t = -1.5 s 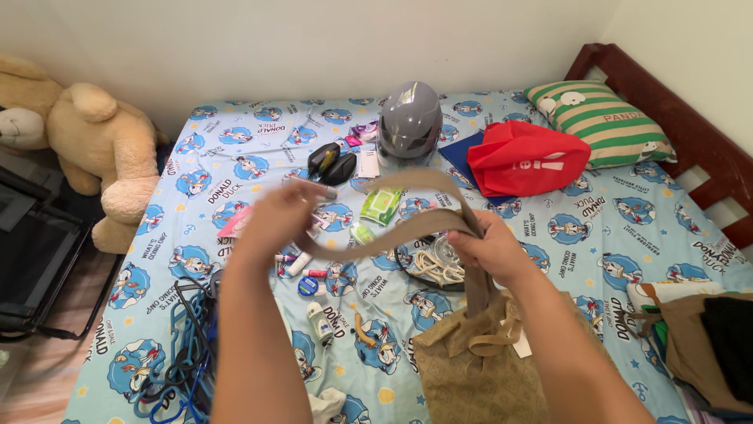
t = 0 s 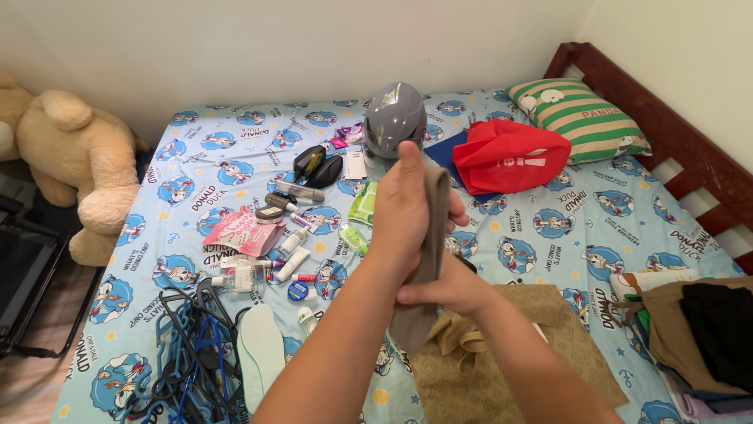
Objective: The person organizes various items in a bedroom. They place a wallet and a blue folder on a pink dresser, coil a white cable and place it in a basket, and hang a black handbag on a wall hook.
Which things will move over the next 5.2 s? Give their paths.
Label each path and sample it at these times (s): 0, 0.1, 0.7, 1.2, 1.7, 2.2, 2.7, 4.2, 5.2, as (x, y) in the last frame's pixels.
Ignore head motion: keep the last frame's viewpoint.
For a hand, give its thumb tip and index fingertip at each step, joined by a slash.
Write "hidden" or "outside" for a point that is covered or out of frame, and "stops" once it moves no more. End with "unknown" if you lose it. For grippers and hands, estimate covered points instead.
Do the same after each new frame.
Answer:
khaki fabric belt: (431, 253) (429, 253) (461, 240) (576, 256) outside hidden hidden hidden hidden
left hand: (402, 146)/(437, 181) (403, 139)/(438, 171) (417, 228)/(436, 233) (546, 266)/(541, 245) outside unknown
right hand: (406, 295)/(396, 249) (405, 299)/(396, 289) (511, 199)/(462, 195) (652, 240)/(638, 201) outside unknown

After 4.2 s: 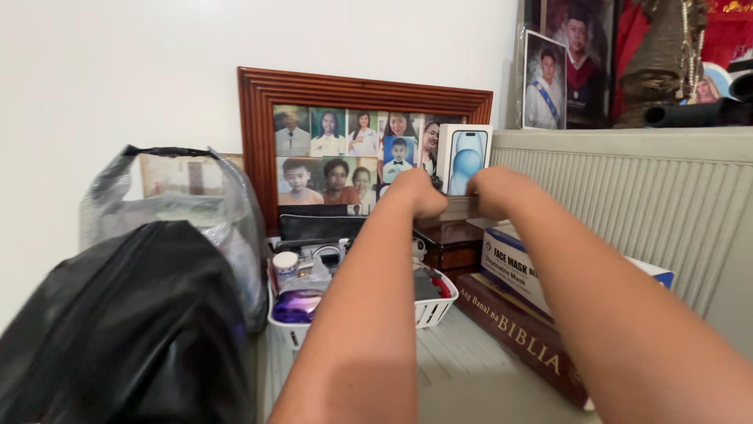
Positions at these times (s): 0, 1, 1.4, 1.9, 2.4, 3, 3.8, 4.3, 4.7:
khaki fabric belt: (459, 207) (463, 194) (524, 252) (503, 281) (499, 287) (520, 293) (495, 305) (483, 309) (498, 312)
left hand: (432, 203)/(424, 197) (440, 192)/(440, 185) (485, 250)/(499, 228) (474, 274)/(481, 257) (480, 258)/(482, 259) (479, 287)/(500, 258) (460, 282)/(486, 271) (483, 280)/(480, 271) (486, 288)/(486, 270)
right hand: (489, 206)/(469, 197) (501, 204)/(500, 187) (545, 272)/(557, 239) (531, 323)/(533, 320) (533, 330)/(530, 323) (539, 349)/(548, 315) (503, 348)/(505, 316) (496, 342)/(495, 321) (502, 351)/(495, 336)

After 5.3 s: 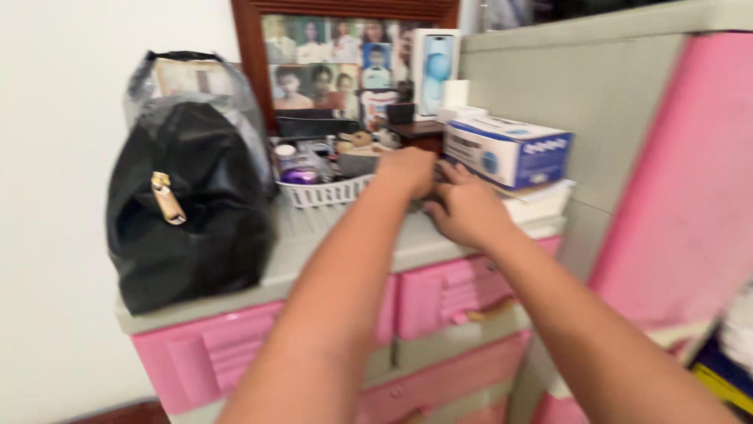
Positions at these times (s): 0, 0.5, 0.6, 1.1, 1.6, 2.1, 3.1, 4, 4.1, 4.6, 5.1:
khaki fabric belt: (433, 188) (485, 222) (485, 222) (485, 222) hidden hidden hidden hidden hidden hidden hidden
left hand: (428, 181)/(425, 170) (568, 305)/(547, 226) (618, 379)/(589, 287) outside unknown
right hand: (428, 208)/(430, 187) (584, 353)/(630, 263) outside/(675, 330) outside unknown

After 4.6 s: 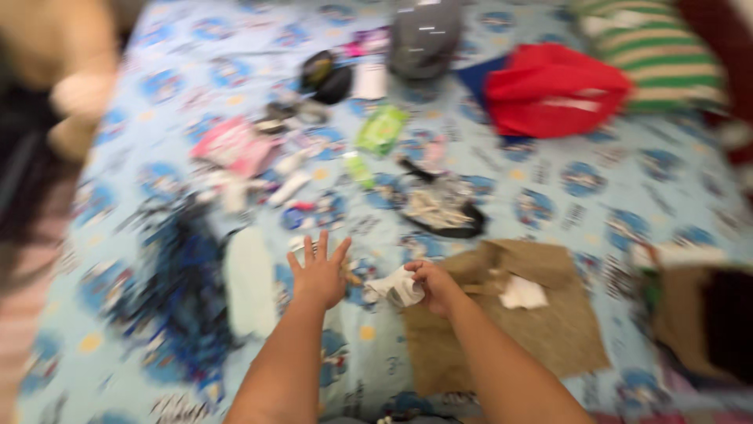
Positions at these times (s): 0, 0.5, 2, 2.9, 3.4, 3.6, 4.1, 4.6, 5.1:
small white cloth: (397, 287) (631, 314) hidden hidden hidden (720, 295) stops
left hand: (341, 281)/(347, 239) (479, 266)/(495, 230) (401, 236)/(404, 173) (255, 238)/(250, 249) (314, 160)/(311, 166) (355, 131)/(346, 138) (455, 140)/(460, 92) (429, 116)/(416, 61) (432, 89)/(412, 52)
right hand: (416, 278)/(408, 267) (623, 322)/(626, 310) (463, 221)/(481, 170) (350, 228)/(353, 226) (439, 167)/(439, 170) (482, 155)/(482, 158) (561, 180)/(611, 140) (494, 141)/(535, 98) (479, 103)/(507, 80)

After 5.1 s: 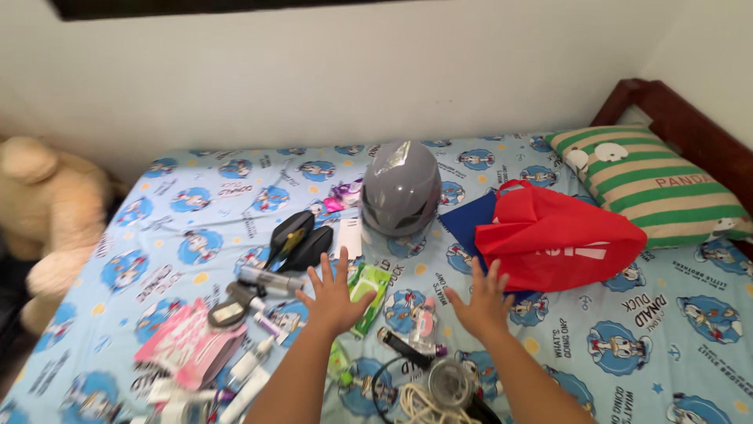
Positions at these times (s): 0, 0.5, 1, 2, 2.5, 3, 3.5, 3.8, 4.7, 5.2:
blue folder with gold seal: (466, 224) (466, 224) (472, 223) (476, 345) (716, 315) hidden hidden hidden hidden hidden
left hand: (376, 296)/(343, 250) (422, 289)/(411, 248) (416, 299)/(409, 261) (472, 344)/(483, 343) outside unknown
right hand: (446, 293)/(477, 259) (491, 295)/(496, 278) (503, 285)/(485, 265) (527, 370)/(526, 351) outside/(743, 411) unknown

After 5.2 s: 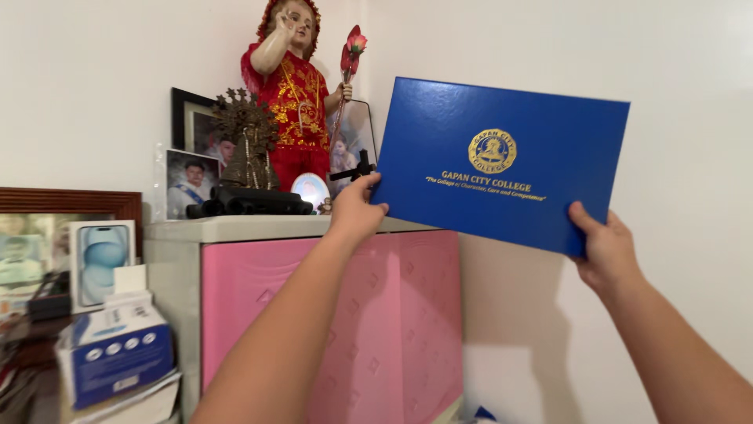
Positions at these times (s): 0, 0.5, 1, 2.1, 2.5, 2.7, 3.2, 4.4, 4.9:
blue folder with gold seal: (497, 165) (482, 151) (470, 150) (443, 168) (427, 180) (427, 180) (431, 179) stops
left hand: (386, 208)/(378, 175) (400, 184)/(386, 165) (400, 180)/(382, 160) (402, 184)/(385, 162) (403, 188)/(390, 167) (404, 190)/(391, 169) (403, 194)/(394, 179) (406, 194)/(392, 193) (407, 202)/(391, 198)
right hand: (576, 204)/(572, 201) (542, 173)/(544, 170) (520, 167)/(521, 166) (464, 183)/(471, 184) (447, 191)/(453, 192) (444, 192)/(450, 193) (443, 191)/(474, 174) (400, 213)/(402, 200) (404, 207)/(413, 204)

